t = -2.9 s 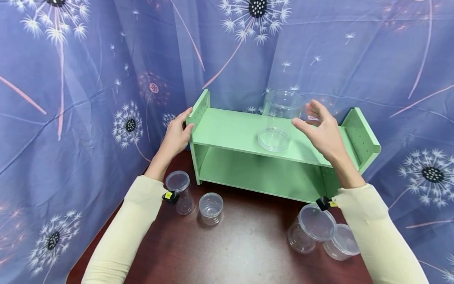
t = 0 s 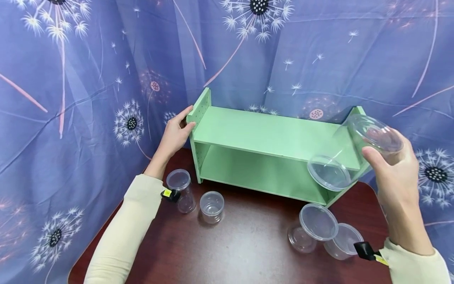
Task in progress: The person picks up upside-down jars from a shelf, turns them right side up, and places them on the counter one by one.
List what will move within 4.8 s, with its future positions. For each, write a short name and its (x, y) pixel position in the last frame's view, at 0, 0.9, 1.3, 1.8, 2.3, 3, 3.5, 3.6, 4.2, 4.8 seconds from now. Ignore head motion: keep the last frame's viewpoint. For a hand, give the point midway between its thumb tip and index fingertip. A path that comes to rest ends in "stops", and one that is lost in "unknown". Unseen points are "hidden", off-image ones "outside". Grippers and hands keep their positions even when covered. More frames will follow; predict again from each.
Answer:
tall clear plastic jar with lid: (351, 153) (348, 184) (335, 190) (317, 193) (296, 195) (275, 201) (268, 203) (266, 203) (264, 204) (257, 199)
left hand: (196, 113) (187, 115) (189, 127) (220, 164) (237, 189) (247, 208) (248, 212) (249, 212) (246, 208) (234, 200)
right hand: (375, 138) (376, 174) (362, 181) (344, 186) (325, 190) (305, 194) (298, 198) (295, 199) stops

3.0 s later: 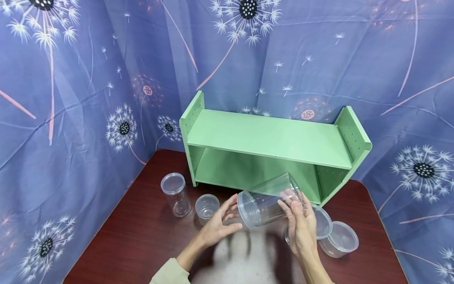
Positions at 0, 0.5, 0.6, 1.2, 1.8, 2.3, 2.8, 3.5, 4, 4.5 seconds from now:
tall clear plastic jar with lid: (270, 201) (263, 204) (261, 204) (259, 204) (251, 200) (243, 197) (236, 194) (232, 195) (233, 198) (241, 197)
left hand: (241, 209) (243, 213) (244, 214) (240, 209) (228, 201) (217, 196) (211, 192) (212, 188) (218, 187) (233, 186)
right hand: (298, 194) (291, 197) (289, 199) (284, 201) (286, 199) (307, 184) (365, 155) (370, 136) stops

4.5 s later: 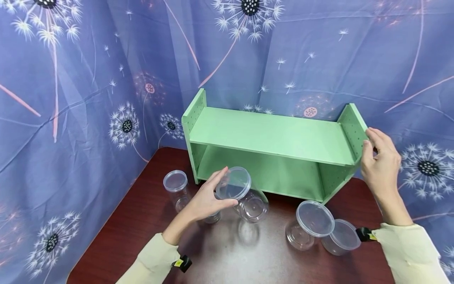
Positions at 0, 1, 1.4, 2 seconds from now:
tall clear plastic jar with lid: (243, 195) (249, 210) (250, 211) (253, 212)
left hand: (235, 184) (250, 197) (251, 201) (253, 202)

